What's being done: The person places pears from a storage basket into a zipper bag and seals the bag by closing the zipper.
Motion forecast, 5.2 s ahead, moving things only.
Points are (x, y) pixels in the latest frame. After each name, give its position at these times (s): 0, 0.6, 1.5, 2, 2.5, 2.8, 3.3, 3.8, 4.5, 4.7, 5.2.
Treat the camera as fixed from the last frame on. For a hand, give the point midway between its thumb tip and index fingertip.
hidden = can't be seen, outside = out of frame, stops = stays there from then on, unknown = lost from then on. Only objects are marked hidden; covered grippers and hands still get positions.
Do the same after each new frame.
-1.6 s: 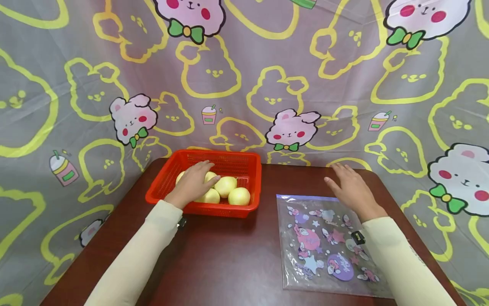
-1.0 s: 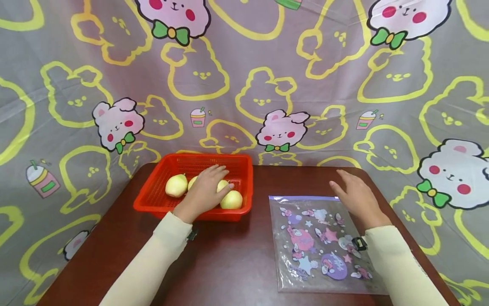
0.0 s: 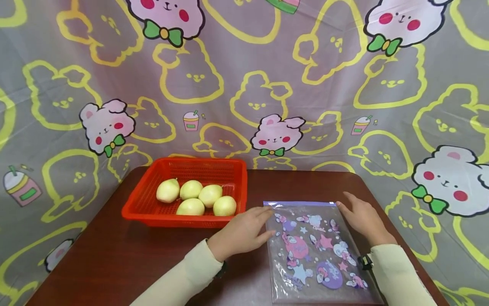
clear printed zipper bag: (315, 251) (315, 251) (315, 251) (313, 249) (308, 242) (306, 242) (305, 246) (313, 246) (316, 224) (314, 216) (305, 197)
left hand: (275, 223) (273, 227) (274, 228) (276, 225) (272, 212) (269, 204) (268, 204) (271, 204) (271, 184) (266, 176) (259, 161)
right hand: (342, 198) (339, 209) (335, 214) (333, 213) (334, 207) (335, 202) (342, 203) (347, 201) (359, 180) (359, 173) (363, 166)

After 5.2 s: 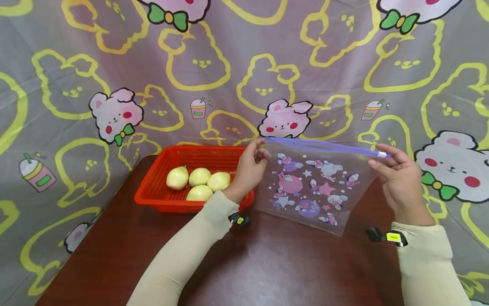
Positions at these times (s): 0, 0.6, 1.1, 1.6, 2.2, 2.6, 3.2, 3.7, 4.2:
clear printed zipper bag: (313, 185) (311, 183) (314, 185) (316, 189) (325, 195) (328, 195) (333, 163) (320, 175) (306, 182)
left hand: (267, 150) (266, 141) (293, 149) (299, 156) (310, 174) (312, 175) (309, 186) (295, 214) (306, 207)
right hand: (374, 153) (372, 155) (372, 159) (363, 162) (334, 178) (338, 167) (370, 127) (338, 144) (321, 158)

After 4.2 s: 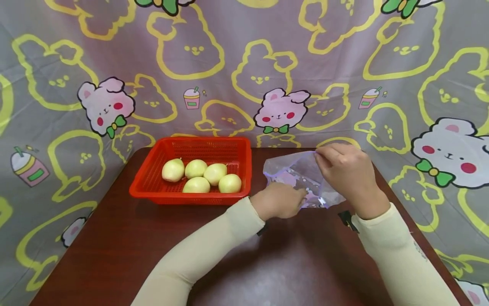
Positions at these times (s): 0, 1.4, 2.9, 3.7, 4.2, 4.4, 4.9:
clear printed zipper bag: (303, 176) (309, 173) (300, 161) (294, 185) (287, 162) (286, 165) (290, 167)
left hand: (303, 200) (298, 190) (264, 171) (252, 149) (253, 140) stops
right hand: (318, 151) (325, 146) (342, 137) (335, 131) (332, 128) (329, 129) (326, 131)

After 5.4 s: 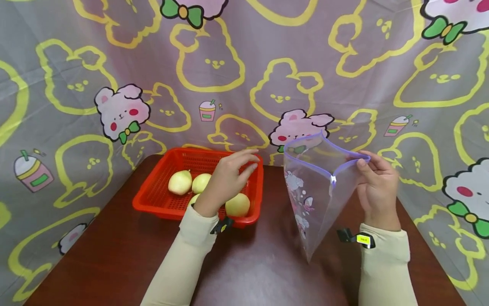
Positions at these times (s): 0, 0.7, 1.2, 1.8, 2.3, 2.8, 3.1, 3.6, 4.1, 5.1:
clear printed zipper bag: (316, 188) (311, 196) (312, 196) (315, 194) (317, 194) (319, 195) (319, 195) (317, 196) stops
pale yellow pear: (238, 205) (238, 205) (238, 205) (241, 204) (241, 201) (240, 204) (240, 205) (240, 205) (240, 204) (246, 188)
left hand: (259, 164) (246, 181) (243, 200) (241, 204) (241, 201) (241, 204) (243, 203) (243, 204) (243, 202) (247, 186)
right hand: (359, 156) (346, 155) (349, 156) (354, 156) (357, 156) (359, 156) (359, 156) (352, 157) (348, 157) (347, 157)

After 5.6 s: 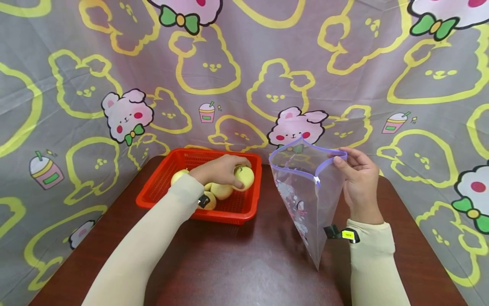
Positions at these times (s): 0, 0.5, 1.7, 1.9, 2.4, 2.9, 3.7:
clear printed zipper bag: (307, 196) (306, 195) (305, 196) (301, 195) (299, 192) (296, 195) (291, 200)
pale yellow pear: (243, 178) (244, 168) (250, 150) (252, 147) (257, 138) (272, 139) (277, 158)
left hand: (247, 178) (246, 165) (254, 145) (256, 142) (261, 134) (276, 134) (282, 156)
right hand: (338, 153) (337, 154) (335, 153) (334, 152) (328, 153) (324, 154) (314, 155)

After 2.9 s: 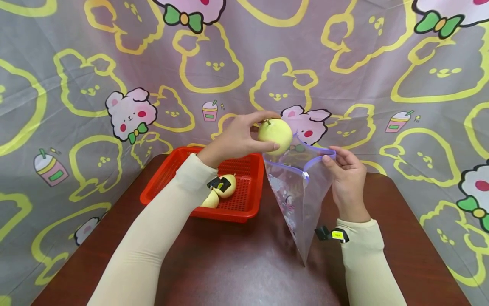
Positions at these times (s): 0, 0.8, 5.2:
pale yellow pear: (275, 137) (281, 157) (315, 237)
left hand: (280, 132) (285, 154) unknown
right hand: (327, 152) (318, 154) (308, 157)

